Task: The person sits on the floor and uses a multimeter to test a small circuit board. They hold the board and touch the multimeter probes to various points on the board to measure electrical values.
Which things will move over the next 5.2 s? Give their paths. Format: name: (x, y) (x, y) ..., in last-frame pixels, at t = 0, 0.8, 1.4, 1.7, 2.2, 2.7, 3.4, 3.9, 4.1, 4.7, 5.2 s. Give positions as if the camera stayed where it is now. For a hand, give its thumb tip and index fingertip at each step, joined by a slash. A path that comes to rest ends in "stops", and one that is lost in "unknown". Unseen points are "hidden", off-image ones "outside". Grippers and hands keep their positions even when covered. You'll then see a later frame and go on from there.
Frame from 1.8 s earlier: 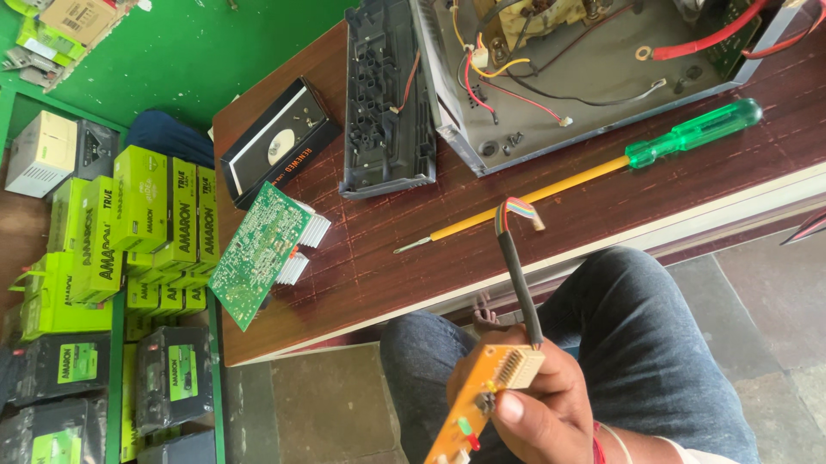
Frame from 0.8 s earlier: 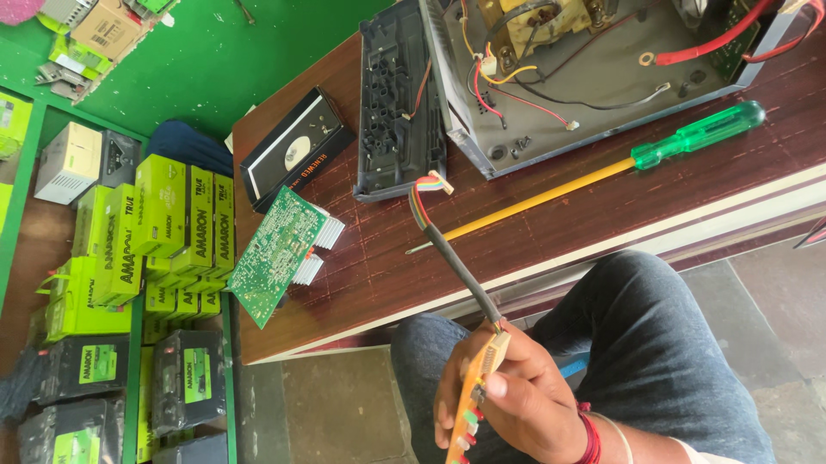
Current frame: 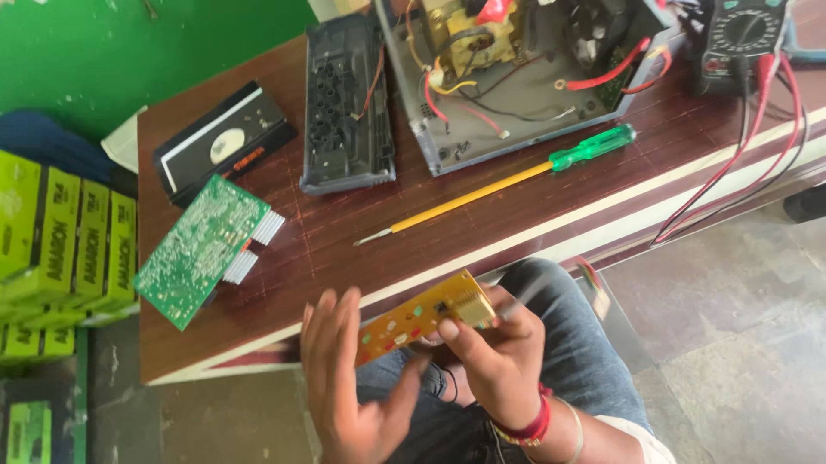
narrow orange circuit board with cable: (408, 322) (319, 222) (333, 245) (336, 245) (332, 248) (324, 249) (316, 255) (313, 260) (307, 272) (311, 275) (296, 282)
black digital multimeter: (745, 26) (745, 26) (745, 26) (745, 26) (689, 19) (660, 31) (660, 31) (666, 46) (675, 44) (519, 153) (423, 158)
red-tipped multimeter probe: hidden hidden hidden hidden hidden hidden hidden hidden hidden (532, 200) (436, 191)
black-tipped grey multimeter probe: hidden hidden hidden hidden hidden hidden hidden hidden hidden (530, 186) (415, 195)
left hand: (411, 355)/(350, 315) (313, 247)/(300, 214) (323, 269)/(302, 235) (320, 268)/(301, 239) (321, 268)/(301, 235) (314, 269)/(294, 233) (306, 275)/(286, 240) (302, 275)/(281, 243) (299, 287)/(276, 253) (303, 289)/(279, 253) (289, 296)/(266, 259)
right hand: (451, 328)/(456, 322) (447, 300)/(416, 299) (759, 21)/(765, 6) unknown

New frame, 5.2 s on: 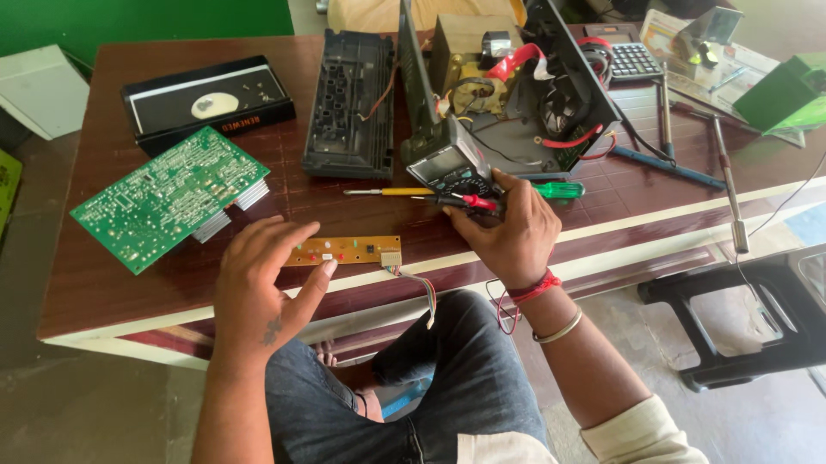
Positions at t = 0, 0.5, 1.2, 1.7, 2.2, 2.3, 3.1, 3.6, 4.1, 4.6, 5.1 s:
narrow orange circuit board with cable: (339, 251) (348, 249) (343, 248) (327, 228) (324, 223) (324, 222) (353, 214) (353, 214) (353, 214) (353, 214) (350, 198)
black digital multimeter: (456, 174) (457, 165) (499, 57) (460, 30) (436, 32) (438, 36) (468, 4) stops
red-tipped multimeter probe: (467, 201) (496, 194) (548, 65) (484, 49) (465, 43) (469, 49) (461, 280) (552, 109) (476, 142) (425, 157) (415, 153)
black-tipped grey multimeter probe: (448, 201) (480, 177) (536, 29) (475, 15) (451, 23) (454, 27) (396, 248) (241, 220) (298, 149) (325, 165) (337, 157)
left hand: (332, 263)/(313, 226) (346, 257)/(327, 222) (335, 261)/(314, 223) (308, 233)/(290, 194) (296, 223)/(283, 183) (299, 223)/(286, 183) (374, 259)/(377, 222) (262, 216)/(259, 192) (316, 157)/(317, 138) (336, 172)/(343, 154) (354, 159)/(356, 143)
right hand: (449, 209)/(495, 175) (476, 193)/(501, 174) (524, 62)/(518, 108) (465, 42)/(486, 70) (447, 34)/(460, 65) (450, 41)/(463, 73) (421, 258)/(421, 220) (558, 164)/(555, 112) (506, 146)/(480, 141) (415, 162)/(417, 147) (402, 182)/(395, 140)

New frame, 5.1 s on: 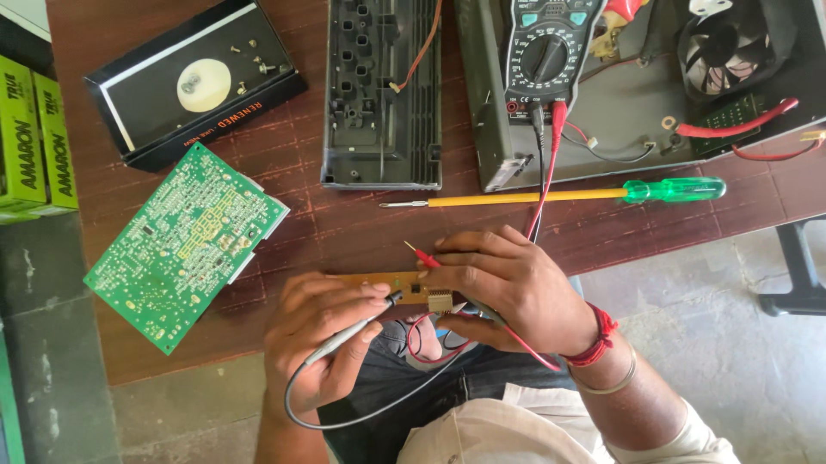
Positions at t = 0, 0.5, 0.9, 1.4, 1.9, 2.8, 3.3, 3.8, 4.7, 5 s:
narrow orange circuit board with cable: (381, 287) (373, 263) stops
red-tipped multimeter probe: (458, 286) (463, 286) (471, 286) (478, 312) (477, 320) stops
black-tipped grey multimeter probe: (354, 329) (380, 324) (370, 327) (364, 324) (356, 327) (358, 327) stops
left hand: (377, 318)/(377, 301) (398, 320)/(400, 301) (394, 313)/(388, 300) (384, 312)/(382, 301) (378, 313)/(378, 303) (377, 315)/(377, 302) (389, 316)/(384, 304) (386, 315)/(383, 305) stops
right hand: (441, 326)/(431, 275) (429, 336)/(440, 278) (445, 300)/(447, 274) (451, 311)/(456, 296) (457, 315)/(452, 304) (443, 320)/(446, 301) (449, 317)/(453, 302) stops

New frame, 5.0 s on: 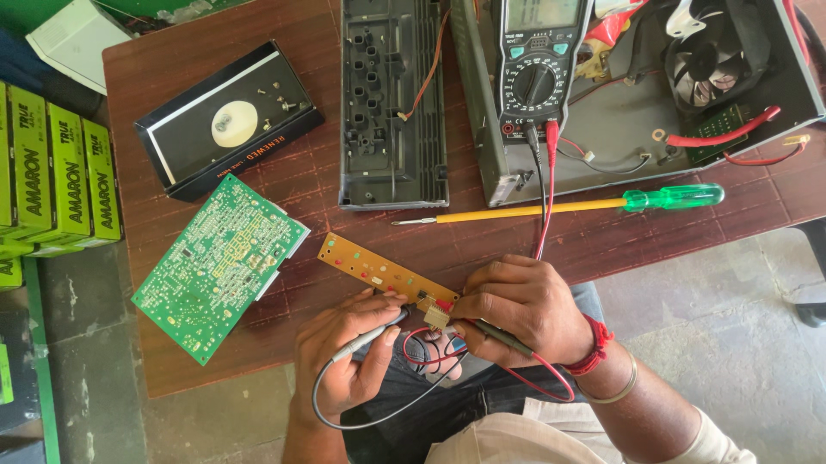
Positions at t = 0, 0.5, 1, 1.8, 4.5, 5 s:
red-tipped multimeter probe: (484, 326) (482, 326) (481, 325) (477, 326) hidden (500, 358)
left hand: (394, 321)/(392, 310) (392, 322)/(390, 311) (399, 321)/(392, 312) (396, 324)/(388, 316) (374, 348)/(374, 329) (397, 333)/(395, 315)

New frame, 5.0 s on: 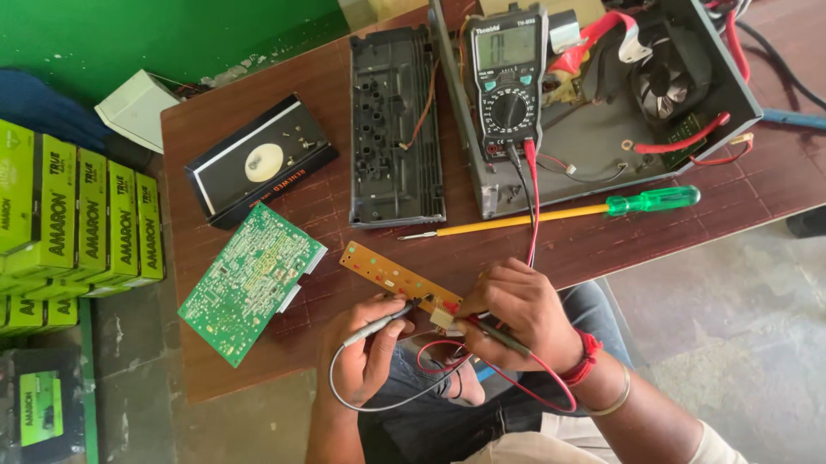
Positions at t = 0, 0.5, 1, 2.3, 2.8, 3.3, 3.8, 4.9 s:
left hand: (398, 318)/(396, 302) (410, 311)/(406, 296) (413, 314)/(409, 298) (415, 315)/(412, 299) (415, 317)/(410, 300) (416, 317)/(410, 300) (399, 318)/(399, 307) (409, 318)/(405, 304)

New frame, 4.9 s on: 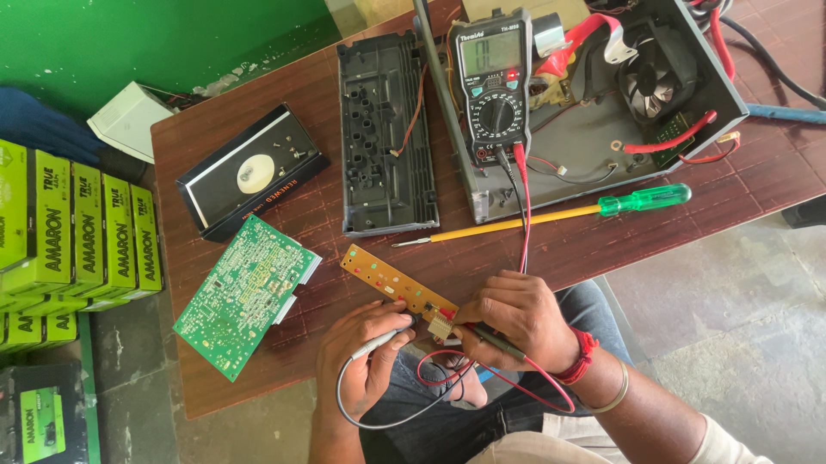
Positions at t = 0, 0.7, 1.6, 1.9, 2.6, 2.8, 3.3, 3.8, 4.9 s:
narrow orange circuit board with cable: (400, 285) (400, 285) (393, 299) (391, 317) (419, 273) (428, 258) (410, 274) (397, 302) (408, 303)
red-tipped multimeter probe: (483, 333) (485, 335) (475, 315) (457, 321) (513, 302) (532, 273) (518, 297) (487, 308) (505, 292)
black-tipped grey multimeter probe: (385, 336) (386, 334) (360, 324) (317, 360) (310, 383) (317, 378) (331, 347) (362, 315) (341, 340)
left hand: (407, 331)/(403, 317) (409, 327)/(404, 313) (376, 319)/(363, 306) (329, 352)/(322, 337) (317, 383)/(314, 353) (323, 379)/(321, 350) (345, 344)/(339, 327) (368, 324)/(373, 317) (348, 360)/(364, 336)
right hand: (462, 330)/(464, 320) (463, 332)/(465, 320) (457, 336)/(449, 316) (439, 349)/(432, 322) (478, 310)/(485, 288) (505, 283)/(499, 261) (485, 308)/(493, 287) (454, 336)/(463, 316) (466, 312)/(478, 267)

